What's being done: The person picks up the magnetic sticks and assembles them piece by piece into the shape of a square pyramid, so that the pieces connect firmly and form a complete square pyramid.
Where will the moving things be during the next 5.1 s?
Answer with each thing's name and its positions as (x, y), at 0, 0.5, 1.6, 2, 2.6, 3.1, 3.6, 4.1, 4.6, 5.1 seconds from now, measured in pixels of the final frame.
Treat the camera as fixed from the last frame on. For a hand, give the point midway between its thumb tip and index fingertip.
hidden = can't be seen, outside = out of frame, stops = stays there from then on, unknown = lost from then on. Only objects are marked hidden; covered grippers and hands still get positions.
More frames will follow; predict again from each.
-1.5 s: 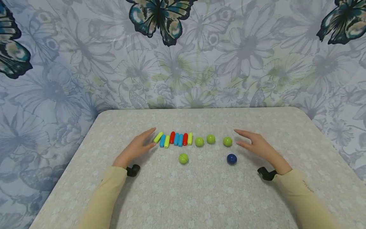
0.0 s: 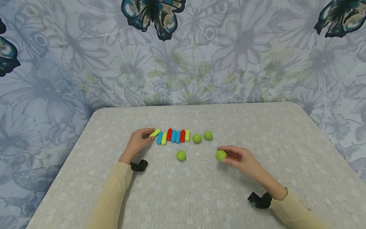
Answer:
green magnetic ball: (221, 155) (213, 167) (214, 167) (214, 167) (214, 166) (214, 166) (214, 166) (214, 166) (211, 171) (204, 185)
yellow magnetic stick: (154, 133) (152, 134) (191, 167) (199, 168) (201, 167) (201, 167) (201, 167) (202, 166) (199, 165) (202, 170)
green magnetic ball: (181, 155) (181, 155) (181, 155) (181, 155) (181, 155) (181, 155) (182, 164) (189, 167) (188, 159) (200, 158)
left hand: (150, 133) (146, 135) (184, 169) (193, 169) (189, 161) (178, 157) (180, 164) (185, 167) (184, 158) (196, 156)
right hand: (216, 154) (207, 166) (207, 167) (207, 167) (207, 166) (208, 166) (208, 166) (208, 165) (206, 169) (198, 180)

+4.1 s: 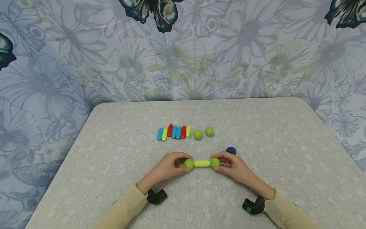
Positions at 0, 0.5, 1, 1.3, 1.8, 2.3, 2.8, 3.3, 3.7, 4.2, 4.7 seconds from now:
green magnetic ball: (215, 163) (211, 169) (204, 183) stops
green magnetic ball: (189, 164) (188, 156) (201, 156) stops
blue magnetic stick: (160, 134) (160, 134) (160, 134) (160, 134) (160, 134) (158, 134) (151, 135) (179, 148) (188, 156) stops
left hand: (186, 164) (185, 155) (196, 153) (193, 150) (156, 131) (155, 133) (147, 135) (174, 147) (183, 156) stops
right hand: (208, 163) (207, 166) (198, 178) (198, 176) (199, 175) (199, 175) (199, 175) (198, 176) (198, 177) (202, 163) (197, 154)

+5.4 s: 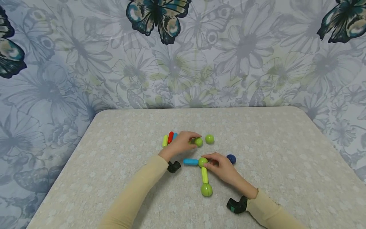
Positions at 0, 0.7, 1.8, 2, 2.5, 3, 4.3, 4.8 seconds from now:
green magnetic ball: (206, 190) (206, 190) (206, 190) (206, 190) (206, 190) (206, 189) (179, 179) (180, 184)
yellow magnetic stick: (205, 175) (205, 175) (205, 175) (205, 175) (205, 175) (205, 174) (193, 178) (194, 183)
green magnetic ball: (203, 162) (203, 163) (204, 162) (204, 163) (205, 162) (205, 162) (206, 177) (206, 181)
blue magnetic stick: (191, 162) (191, 162) (192, 161) (193, 161) (193, 161) (193, 161) (205, 163) (206, 167)
green magnetic ball: (198, 142) (191, 144) (179, 160) (180, 159) (181, 159) (181, 159) (205, 153) (206, 156)
left hand: (195, 141) (188, 143) (176, 158) (175, 157) (191, 177) (204, 189) (177, 177) (168, 160)
right hand: (198, 161) (198, 161) (199, 159) (199, 160) (199, 160) (199, 160) (199, 175) (199, 180)

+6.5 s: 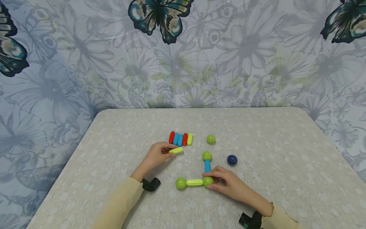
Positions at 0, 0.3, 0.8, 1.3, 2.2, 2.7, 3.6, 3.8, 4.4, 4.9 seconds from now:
yellow magnetic stick: (176, 150) (188, 153) (194, 154) (194, 155) (195, 158) stops
green magnetic ball: (211, 139) (211, 139) (211, 139) (211, 139) (211, 139) (211, 139) (210, 138) (202, 135) (179, 157) (183, 156)
left hand: (172, 151) (183, 153) (188, 154) (188, 155) (187, 157) (189, 137) (208, 137) (200, 135) (177, 155) (180, 156)
right hand: (201, 181) (201, 181) (201, 181) (202, 171) (200, 156) stops

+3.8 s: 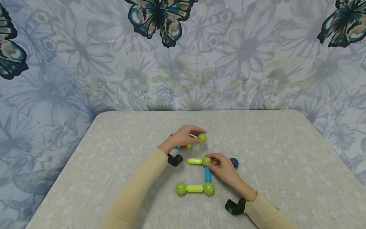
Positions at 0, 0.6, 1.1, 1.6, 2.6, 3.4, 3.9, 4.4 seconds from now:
green magnetic ball: (202, 137) (179, 159) (182, 159) stops
red magnetic stick: (171, 139) (171, 139) (171, 139) (171, 139) (167, 146) (178, 172) (181, 173) (182, 173)
left hand: (199, 138) (176, 157) (179, 159) (167, 140) (164, 145) (175, 170) (176, 165) (178, 163)

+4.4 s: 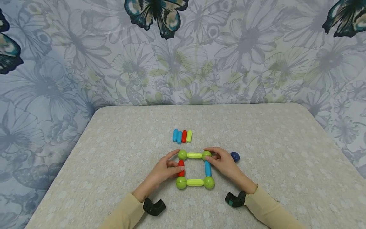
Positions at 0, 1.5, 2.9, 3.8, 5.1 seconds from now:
blue magnetic stick: (175, 135) (175, 135) (171, 142) (173, 158) (182, 171)
left hand: (177, 159) (166, 131) (168, 139) (169, 156) (175, 152)
right hand: (200, 154) (200, 153) (201, 153) (201, 153) (207, 166)

